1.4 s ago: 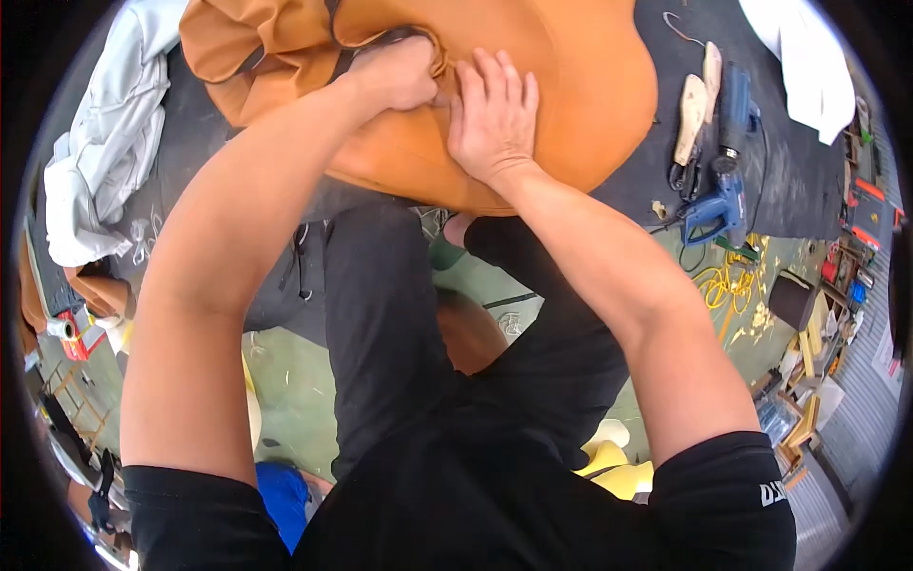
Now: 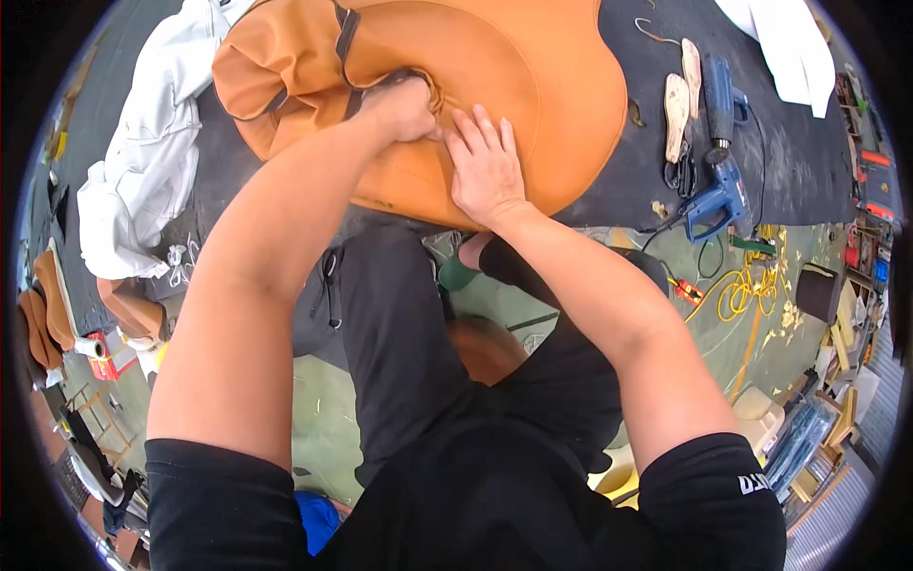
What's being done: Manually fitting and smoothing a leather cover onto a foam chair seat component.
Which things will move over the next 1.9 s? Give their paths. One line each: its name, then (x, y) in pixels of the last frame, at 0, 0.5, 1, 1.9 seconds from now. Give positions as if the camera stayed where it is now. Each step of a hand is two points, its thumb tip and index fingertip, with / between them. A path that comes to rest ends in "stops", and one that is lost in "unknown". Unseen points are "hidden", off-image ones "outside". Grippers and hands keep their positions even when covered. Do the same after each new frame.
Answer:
orange leather seat cover: (442, 93) (441, 104) (436, 93) (434, 76)
right hand: (459, 170)/(445, 131) (460, 234)/(447, 167) (453, 231)/(439, 162) (448, 230)/(444, 164)

